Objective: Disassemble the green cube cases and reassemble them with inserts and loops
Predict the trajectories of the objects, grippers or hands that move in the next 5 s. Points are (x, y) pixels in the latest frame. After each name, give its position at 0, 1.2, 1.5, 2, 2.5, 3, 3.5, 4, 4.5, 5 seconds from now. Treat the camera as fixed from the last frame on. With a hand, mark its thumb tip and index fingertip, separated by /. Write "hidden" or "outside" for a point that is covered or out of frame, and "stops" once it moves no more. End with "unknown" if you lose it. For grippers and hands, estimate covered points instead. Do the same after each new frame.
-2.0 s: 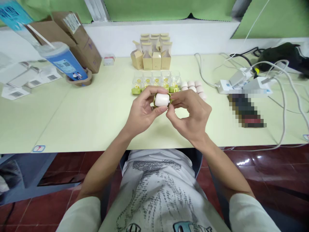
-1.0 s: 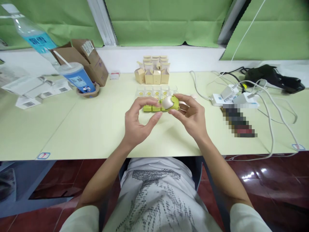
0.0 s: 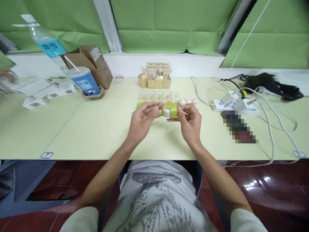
green case with loop: (172, 110) (140, 98) (135, 104) (137, 105) (141, 105) stops
white rounded insert: (166, 112) hidden hidden hidden hidden (142, 109) (142, 108) (142, 108) (142, 108) hidden
green case with loop: hidden (140, 122) (139, 122) (139, 122) (139, 122) (139, 122) (139, 122) (139, 122) (139, 122) (152, 115)
pale pink rounded insert: hidden (196, 113) (196, 113) hidden hidden hidden hidden (199, 113) (205, 113) (183, 107)
left hand: (162, 107)/(162, 106) (135, 119)/(136, 117) (135, 110)/(135, 102) (140, 110)/(138, 103) (140, 109)/(138, 104) (141, 109)/(139, 104) (140, 108)/(139, 104) (138, 104)/(136, 98) (138, 108)/(138, 105) (163, 126)/(155, 107)
right hand: (176, 107)/(178, 111) (143, 101)/(138, 96) (141, 107)/(137, 104) (161, 99)/(155, 98) (182, 107)/(176, 109) (181, 108)/(177, 110) (189, 104)/(184, 103) (200, 114)/(199, 105) (202, 116)/(204, 112) (181, 112)/(184, 102)

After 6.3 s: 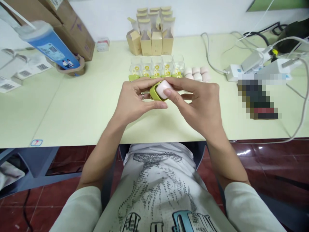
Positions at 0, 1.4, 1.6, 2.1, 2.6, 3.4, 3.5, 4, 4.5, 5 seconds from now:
green case with loop: (155, 93) (153, 83) (153, 84) (158, 85) (156, 86) (163, 79) (163, 78) (159, 77) (155, 80) (156, 83)
pale pink rounded insert: (164, 89) (155, 81) (155, 81) (159, 83) (158, 84) (152, 76) (152, 76) (148, 74) (144, 83) (145, 85)
left hand: (168, 111)/(167, 80) (170, 96)/(158, 76) (169, 95)/(161, 76) (172, 98)/(165, 79) (169, 96)/(164, 75) (162, 86)/(158, 71) (161, 85)/(158, 72) (157, 79)/(153, 70) (167, 92)/(161, 71) (168, 99)/(160, 76)
right hand: (164, 90)/(159, 82) (165, 86)/(161, 76) (168, 86)/(159, 77) (165, 89)/(163, 78) (167, 90)/(161, 81) (154, 93)/(157, 70) (154, 94)/(158, 70) (159, 87)/(167, 76) (162, 80)/(166, 95) (167, 82)/(173, 97)

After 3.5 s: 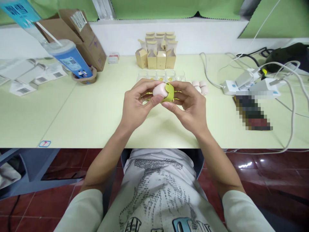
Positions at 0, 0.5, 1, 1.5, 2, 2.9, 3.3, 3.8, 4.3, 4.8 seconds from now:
green case with loop: (169, 92) (165, 91) (162, 94) (163, 96) (172, 97) (154, 101) (139, 97) stops
pale pink rounded insert: (160, 91) (157, 89) (154, 96) (156, 98) (164, 101) hidden hidden hidden (140, 100) (140, 100)
left hand: (167, 98)/(164, 86) (164, 93)/(160, 84) (172, 103)/(166, 86) (173, 110)/(166, 90) (173, 118)/(167, 86) (163, 110)/(159, 95) (143, 102)/(137, 94) (142, 99)/(136, 96) (141, 97)/(136, 93) (157, 120)/(156, 125)
right hand: (161, 104)/(164, 85) (165, 99)/(171, 90) (168, 94)/(170, 106) (173, 96)/(176, 107) (177, 91)/(171, 100) (171, 93)/(169, 97) (192, 92)/(189, 96) (187, 94)/(185, 97) (186, 93)/(185, 97) (157, 126)/(159, 121)

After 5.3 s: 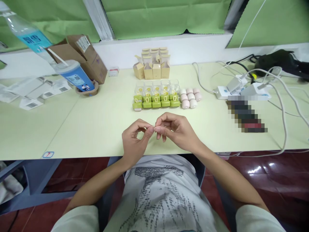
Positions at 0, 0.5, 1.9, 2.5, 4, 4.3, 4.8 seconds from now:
left hand: (154, 125)/(153, 130) (168, 125)/(157, 126) (160, 122)/(150, 125) (158, 124)/(150, 126) (158, 131)/(151, 134) (151, 126)/(151, 131) (154, 129)/(159, 127)
right hand: (150, 133)/(156, 129) (155, 130)/(164, 127) (149, 124)/(156, 125) (146, 125)/(156, 127) (152, 134)/(156, 134) (151, 129)/(152, 131) (149, 131)/(155, 128)

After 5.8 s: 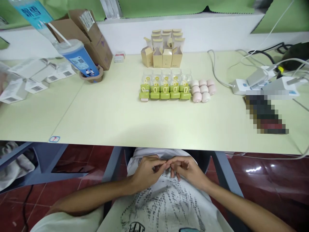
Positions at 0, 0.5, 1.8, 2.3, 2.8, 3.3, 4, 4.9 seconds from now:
left hand: (166, 162)/(170, 168) (162, 149)/(160, 153) (160, 147)/(160, 150) (160, 148)/(159, 152) (159, 146)/(160, 145) (161, 166)/(160, 171) (155, 98)/(158, 90) (155, 104)/(156, 107)
right hand: (168, 166)/(165, 166) (166, 157)/(164, 155) (163, 163)/(160, 157) (164, 163)/(158, 155) (164, 161)/(166, 158) (168, 183)/(166, 186) (178, 164)/(173, 169) (238, 80)/(219, 101)

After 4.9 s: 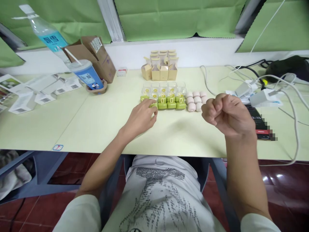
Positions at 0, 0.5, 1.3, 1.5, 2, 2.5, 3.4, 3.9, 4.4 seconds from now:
green case with loop: (154, 106) (152, 109) (148, 118) (147, 120) (147, 120) (147, 120) (147, 120) (147, 120) (162, 117)
green case with loop: (154, 99) (158, 113) (156, 113) (156, 113) (156, 113) (156, 113) (156, 113) (156, 113) hidden
white rounded insert: (199, 107) (199, 107) (199, 107) (199, 107) (199, 107) (199, 107) (199, 106) (206, 102) (179, 112)
left hand: (154, 114)/(155, 116) (158, 123)/(159, 118) (169, 123)/(175, 129) (164, 119)/(171, 126) (167, 118)/(167, 122) (166, 116)/(168, 120) (144, 104)/(141, 115) (149, 125)/(146, 115) (162, 124)/(166, 111)
right hand: (218, 97)/(208, 112) (201, 101)/(194, 112) (178, 124)/(176, 115) (176, 124)/(172, 114) (179, 119)/(173, 109) (175, 119)/(170, 109) (198, 108)/(197, 103) (203, 105)/(205, 96) (177, 120)/(180, 104)

